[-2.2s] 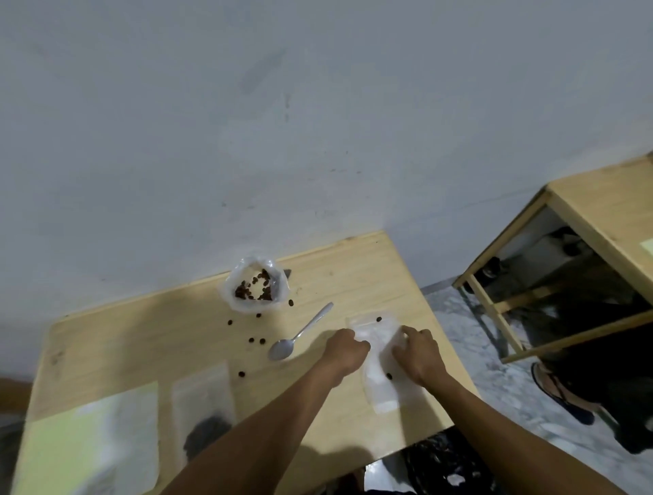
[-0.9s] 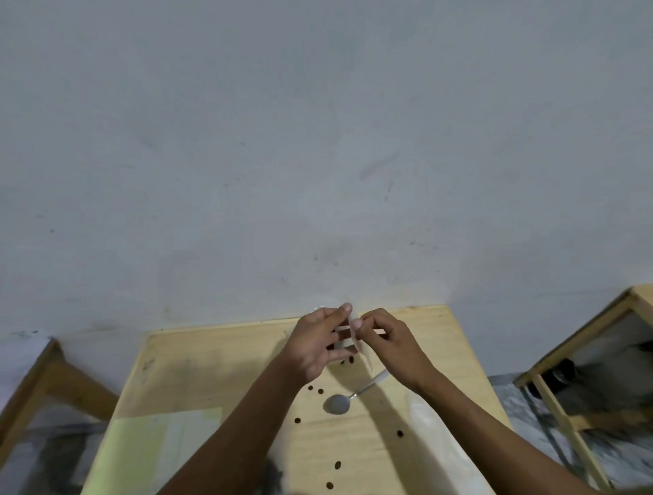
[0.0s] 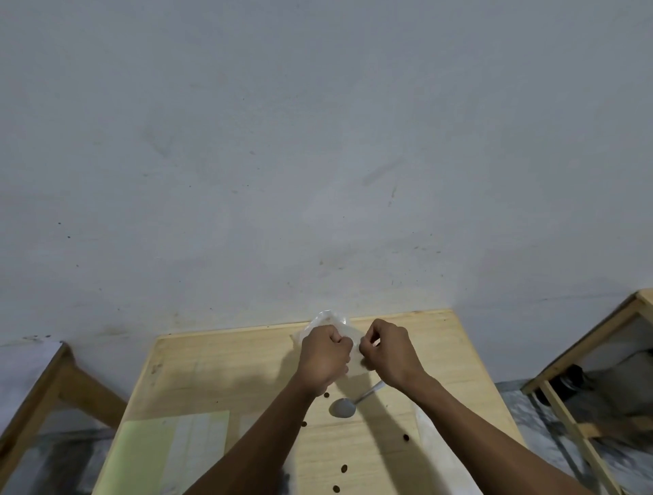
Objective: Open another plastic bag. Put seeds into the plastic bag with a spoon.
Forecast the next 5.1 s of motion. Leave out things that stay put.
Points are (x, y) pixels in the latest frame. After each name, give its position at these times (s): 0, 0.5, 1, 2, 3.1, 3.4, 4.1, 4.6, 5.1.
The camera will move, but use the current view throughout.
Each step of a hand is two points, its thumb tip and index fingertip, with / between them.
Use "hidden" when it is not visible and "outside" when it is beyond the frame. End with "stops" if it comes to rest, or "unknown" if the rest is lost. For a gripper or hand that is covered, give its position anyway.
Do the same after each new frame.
clear plastic zip bag: (353, 352) (352, 339) (352, 337) (340, 337) (300, 364) (280, 377) (324, 367) (329, 359) (337, 365)
metal spoon: (357, 400) (357, 400) (357, 400) (357, 400) (358, 400) (360, 403) (347, 331) (357, 319) (362, 344)
left hand: (341, 343)/(339, 347) (346, 347)/(344, 324) (371, 371)/(336, 309) (321, 337)/(328, 319) (306, 388)/(281, 358) (284, 401)/(261, 372) (320, 383)/(314, 348) (320, 375)/(317, 342) (329, 379)/(325, 342)
right hand: (369, 340)/(372, 347) (375, 326)/(382, 332) (375, 323)/(385, 331) (354, 319)/(355, 326) (375, 387)/(364, 381) (374, 393)/(372, 392) (371, 331)/(362, 331) (369, 322)/(360, 318) (375, 344)/(366, 342)

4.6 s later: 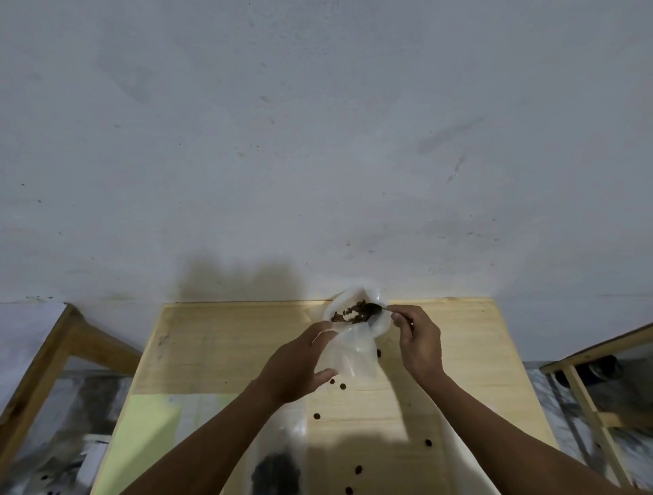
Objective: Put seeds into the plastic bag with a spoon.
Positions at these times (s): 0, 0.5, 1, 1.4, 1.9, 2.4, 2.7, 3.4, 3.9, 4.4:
clear plastic zip bag: (349, 355) (357, 362) (335, 348) (341, 352) (340, 353) (357, 364) (357, 361) (338, 356) (341, 355) (337, 346)
metal spoon: (384, 309) (386, 333) (407, 313) (393, 321) (408, 310) (384, 316) (377, 327) (399, 315) (393, 336) (425, 302)
left hand: (338, 372)/(336, 333) (348, 379)/(345, 334) (332, 373)/(320, 332) (345, 367)/(331, 324) (344, 369)/(330, 330) (357, 382)/(351, 332) (358, 380)/(353, 331) (338, 382)/(327, 334) (351, 381)/(331, 333) (339, 365)/(324, 334)
right hand: (398, 315)/(388, 310) (401, 336)/(390, 333) (443, 307)/(433, 305) (415, 302)/(404, 308) (429, 298)/(419, 299) (401, 325)/(394, 316) (384, 336)/(376, 334) (434, 315)/(421, 313) (415, 311)/(403, 318) (468, 273)/(454, 277)

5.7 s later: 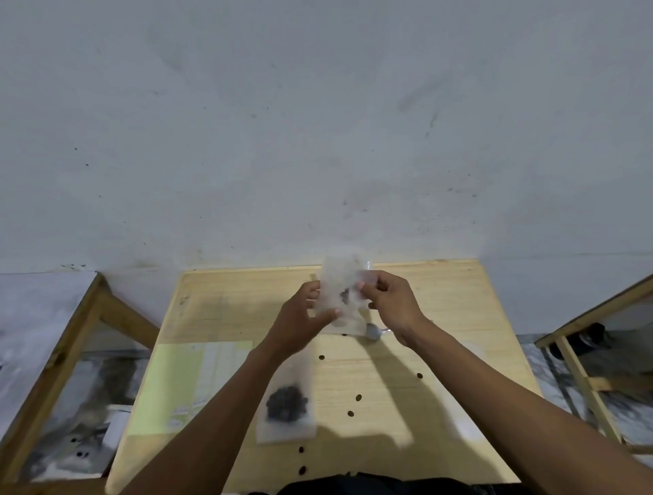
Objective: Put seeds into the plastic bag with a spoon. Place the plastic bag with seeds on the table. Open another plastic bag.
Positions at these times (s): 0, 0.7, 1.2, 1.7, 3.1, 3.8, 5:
clear plastic zip bag: (341, 296) (339, 297) (334, 293) (313, 294) (289, 396) stops
clear plastic zip bag: (464, 398) (464, 398) (464, 398) (464, 398) (464, 398) (452, 388) (373, 286)
left hand: (340, 314)/(328, 290) (327, 281)/(325, 284) (314, 268)/(312, 274) (278, 266)/(281, 272) (306, 350)/(302, 329) (454, 389)/(452, 383) (373, 279)/(374, 280)
right hand: (359, 286)/(354, 285) (349, 284)/(355, 283) (338, 269)/(349, 271) (330, 283)/(334, 284) (366, 362)/(359, 347) (480, 386)/(492, 374) (382, 282)/(384, 291)

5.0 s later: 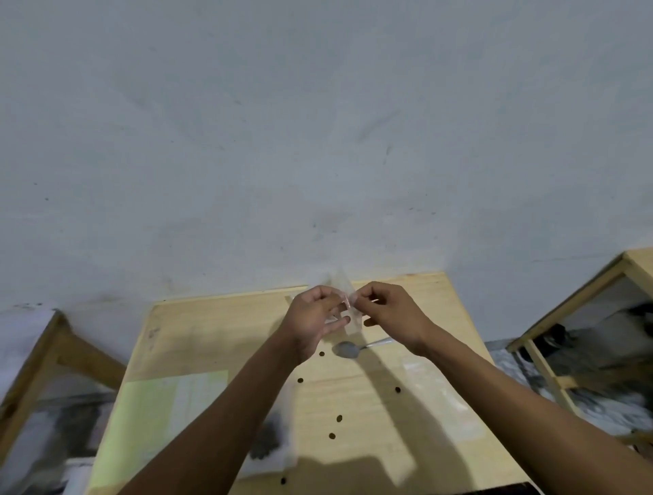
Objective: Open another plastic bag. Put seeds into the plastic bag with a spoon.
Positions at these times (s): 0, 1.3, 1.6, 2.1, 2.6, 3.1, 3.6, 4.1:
clear plastic zip bag: (347, 304) (343, 307) (337, 306) (321, 309) (306, 330) (323, 306) stops
metal spoon: (364, 345) (364, 345) (364, 345) (364, 345) (361, 347) (353, 300) (356, 295) (345, 283)
left hand: (344, 297)/(345, 298) (357, 329)/(334, 290) (348, 330)/(325, 301) (319, 330)/(302, 307) (303, 355)/(294, 333) (317, 335)/(314, 314) (318, 344)/(317, 323) (321, 338)/(316, 315)
right hand: (353, 299)/(355, 307) (369, 282)/(372, 291) (362, 289)/(366, 298) (369, 315)/(367, 325) (375, 341)/(370, 342) (370, 306)/(366, 308) (374, 311)/(365, 301) (358, 285)/(351, 280)

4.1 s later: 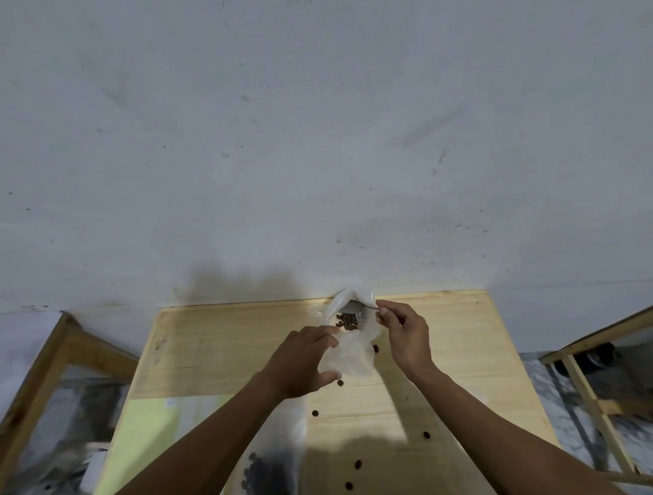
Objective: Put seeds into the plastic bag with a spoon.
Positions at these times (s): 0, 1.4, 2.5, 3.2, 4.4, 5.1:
clear plastic zip bag: (347, 355) (332, 342) (339, 358) (339, 357) (343, 334) (303, 355)
metal spoon: (371, 307) (391, 312) (368, 306) (374, 321) (385, 307) (403, 376)
left hand: (340, 373)/(336, 343) (334, 366)/(321, 335) (334, 381)/(328, 352) (335, 378)/(331, 351) (348, 353)/(332, 330) (314, 365)/(295, 344)
right hand: (386, 311)/(378, 305) (419, 302)/(408, 308) (377, 307)/(368, 302) (395, 320)/(385, 321) (410, 284)/(398, 296) (430, 343)/(424, 356)

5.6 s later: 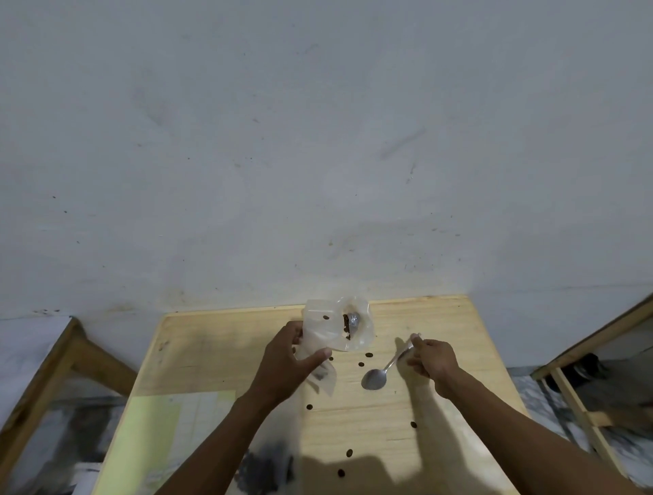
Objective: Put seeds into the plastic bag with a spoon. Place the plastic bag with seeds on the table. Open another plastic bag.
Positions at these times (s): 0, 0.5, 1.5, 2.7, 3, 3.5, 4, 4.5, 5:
clear plastic zip bag: (322, 341) (346, 332) (329, 357) (294, 352) (283, 376) (263, 449) stops
left hand: (329, 352)/(314, 332) (333, 321)/(338, 311) (323, 320)/(317, 332) (264, 317)/(263, 333) (267, 381)/(253, 355) (249, 450)/(237, 420) (256, 418)/(245, 388) (426, 421)/(420, 410) (451, 434)/(437, 415)
right hand: (414, 335)/(411, 353) (359, 299)/(354, 301) (340, 328)/(347, 333) (321, 332)/(321, 338) (307, 348)/(308, 352) (280, 456)/(295, 403) (303, 431)/(317, 387) (465, 417)/(478, 394) (471, 419)/(466, 419)

